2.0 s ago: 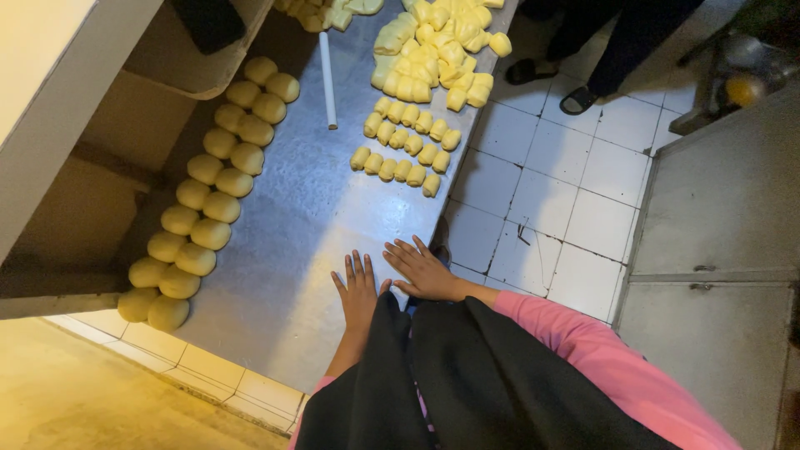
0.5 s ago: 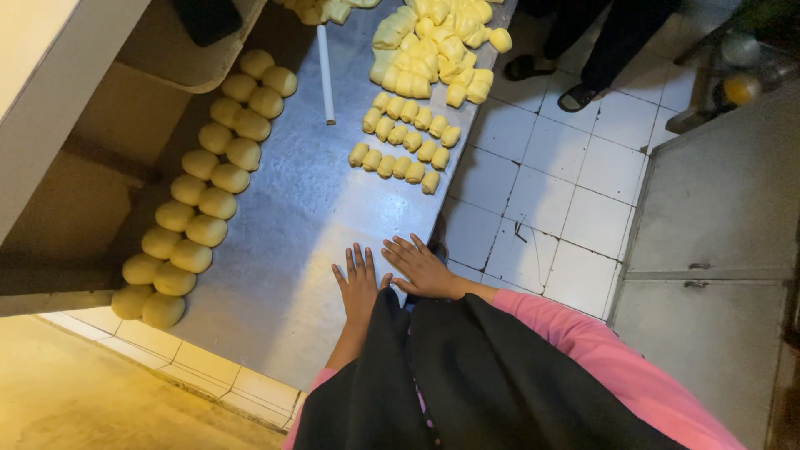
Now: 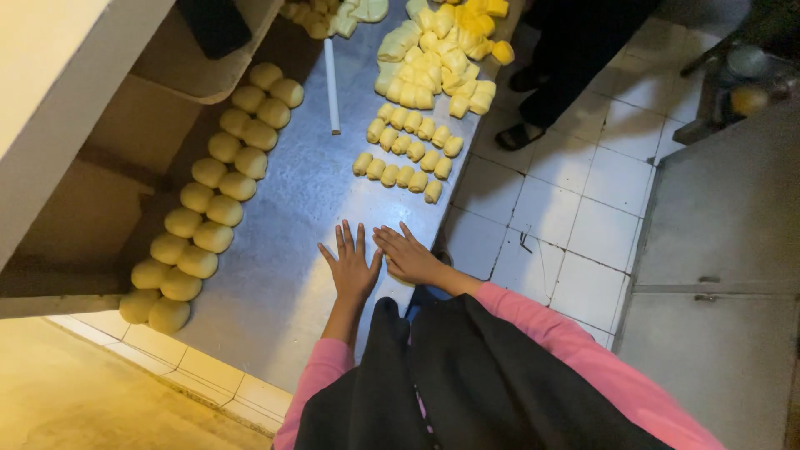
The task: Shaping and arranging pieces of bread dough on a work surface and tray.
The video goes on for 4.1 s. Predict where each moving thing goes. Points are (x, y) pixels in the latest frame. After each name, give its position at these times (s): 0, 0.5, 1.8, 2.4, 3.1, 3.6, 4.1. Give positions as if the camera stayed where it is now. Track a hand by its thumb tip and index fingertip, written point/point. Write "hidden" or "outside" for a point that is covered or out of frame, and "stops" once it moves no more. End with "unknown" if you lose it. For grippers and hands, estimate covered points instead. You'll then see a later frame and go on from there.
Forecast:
rolled dough piece: (362, 164) (362, 164) (362, 164) (362, 164) (362, 164) (357, 167) (335, 197)
rolled dough piece: (375, 169) (375, 169) (375, 169) (375, 169) (375, 169) (375, 169) (377, 191)
small dough lump: hidden (407, 252) (415, 272) (409, 261) (345, 246) (286, 233) (286, 233)
small dough lump: hidden hidden (371, 282) (406, 245) (285, 141) stops
left hand: (378, 249)/(359, 224) (366, 261)/(348, 239) (370, 281)/(366, 278) (378, 267)/(376, 272) (345, 241)/(315, 225) (366, 175)/(354, 174) (335, 204)/(334, 208)
right hand: (387, 262)/(373, 236) (402, 247)/(397, 242) (412, 273)/(401, 274) (406, 269)/(394, 256) (423, 223)/(412, 217) (405, 191)/(398, 180) (380, 198)/(373, 186)

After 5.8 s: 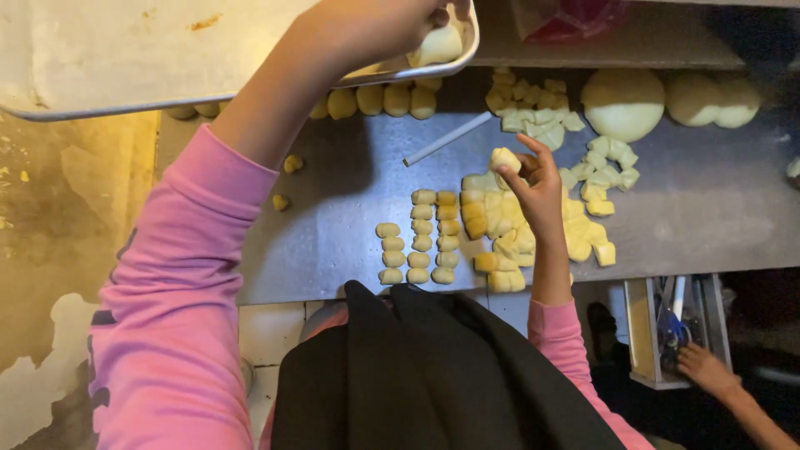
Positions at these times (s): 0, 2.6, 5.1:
rolled dough piece: (436, 45) hidden (439, 18)
rolled dough piece: (388, 230) (408, 229) hidden
rolled dough piece: (446, 198) (446, 198) (442, 164)
left hand: (437, 11)/(434, 16) (401, 237)/(423, 219) unknown
right hand: (501, 170)/(518, 137) (479, 124)/(477, 124) (447, 173)/(440, 166)

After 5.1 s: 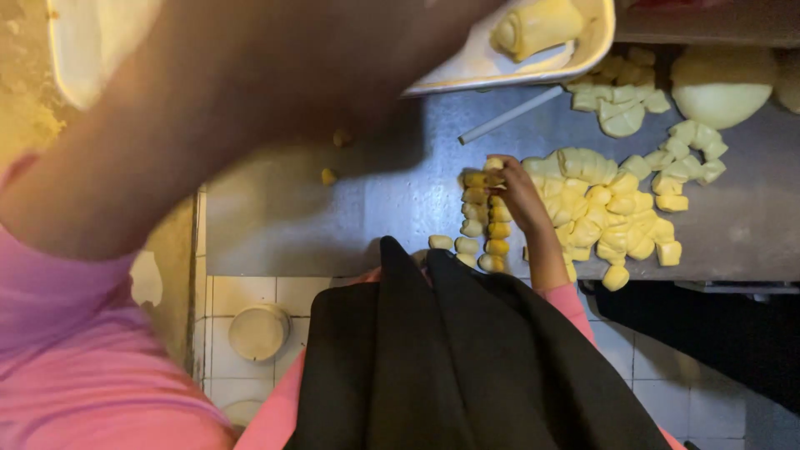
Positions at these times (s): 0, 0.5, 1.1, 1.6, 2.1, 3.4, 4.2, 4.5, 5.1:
metal baking tray: (450, 56) (450, 56) (450, 56) (450, 56) (450, 56) (280, 68) (241, 381) (281, 357) (317, 325)
rolled dough piece: (538, 27) (538, 27) (538, 27) (538, 27) (538, 27) (480, 153) (459, 413) (471, 398) (422, 433)
rolled dough piece: hidden hidden hidden hidden hidden outside (346, 252) (380, 258) (399, 291)
rolled dough piece: hidden hidden hidden outside outside outside (388, 298) (413, 295) (405, 325)
rolled dough piece: (495, 165) (736, 12) (798, 234) (753, 381) (668, 295) hidden (478, 348) (489, 342) (456, 393)
small dough lump: (342, 138) (342, 138) (463, 138) (553, 138) hidden hidden (543, 157) stops
right hand: (497, 169)/(489, 160) (756, 27)/(749, 12) (796, 242)/outside (755, 387)/(770, 386) (696, 305)/(676, 284) (559, 69)/(534, 59) (467, 356)/(443, 337) (478, 339)/(463, 330) (443, 388)/(433, 372)

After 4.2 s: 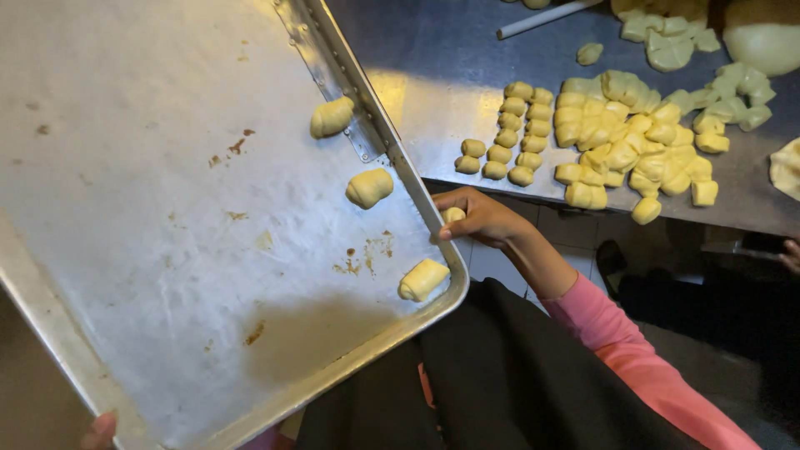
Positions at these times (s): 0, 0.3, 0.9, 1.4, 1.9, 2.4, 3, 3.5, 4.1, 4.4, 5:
metal baking tray: (200, 212) (245, 215) (287, 214) (245, 186) (228, 264) stops
rolled dough piece: (424, 280) (439, 279) (384, 324) (276, 317) (255, 316) (255, 316) (255, 316) (255, 311) (256, 305) (256, 302) (246, 316)
rolled dough piece: (331, 117) (367, 142) (383, 193) (326, 201) (322, 209) (323, 215) (316, 227) (304, 227) stops
rolled dough piece: (370, 188) (397, 195) (385, 235) (312, 239) (303, 247) (303, 247) (292, 247) (282, 246) (278, 258) (282, 264) (282, 264)
rolled dough piece: (454, 216) (466, 234) (425, 294) (330, 286) (336, 192) (324, 183) (327, 195) stops
rolled dough piece: (474, 148) (474, 148) (474, 148) (474, 148) (474, 148) (474, 148) (474, 148) (474, 148) (474, 148) (434, 182) (361, 136)
left hand: (237, 256)/(250, 226) (224, 289)/(237, 258) (187, 288)/(197, 276) (115, 202)/(109, 196) (195, 185)/(184, 165) (314, 213)/(327, 206) (305, 238)/(313, 208) (283, 263)/(284, 238) (271, 273)/(269, 248) (265, 299)/(249, 282) (260, 312)/(244, 295)
right hand: (441, 237)/(420, 222) (456, 240)/(442, 234) (413, 295)/(405, 281) (320, 291)/(319, 284) (354, 197)/(355, 178) (344, 180)/(349, 168) (339, 184)/(333, 164) (407, 183)/(401, 171) (432, 186)/(420, 170) (437, 186)/(432, 171) (373, 131)/(357, 123)

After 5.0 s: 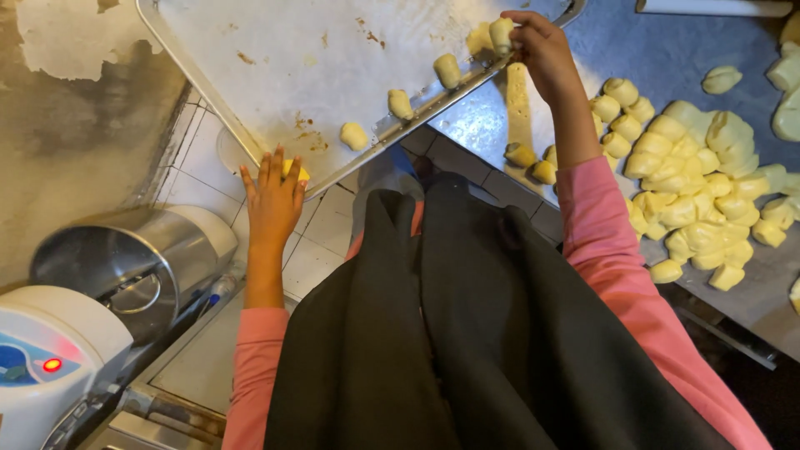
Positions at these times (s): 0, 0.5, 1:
rolled dough piece: (502, 34) (484, 44) (499, 34)
left hand: (304, 182)/(297, 157) (306, 185)/(296, 156) (289, 172)/(293, 153)
right hand: (516, 35)/(503, 19) (485, 50)/(490, 27) (533, 100)/(544, 83)

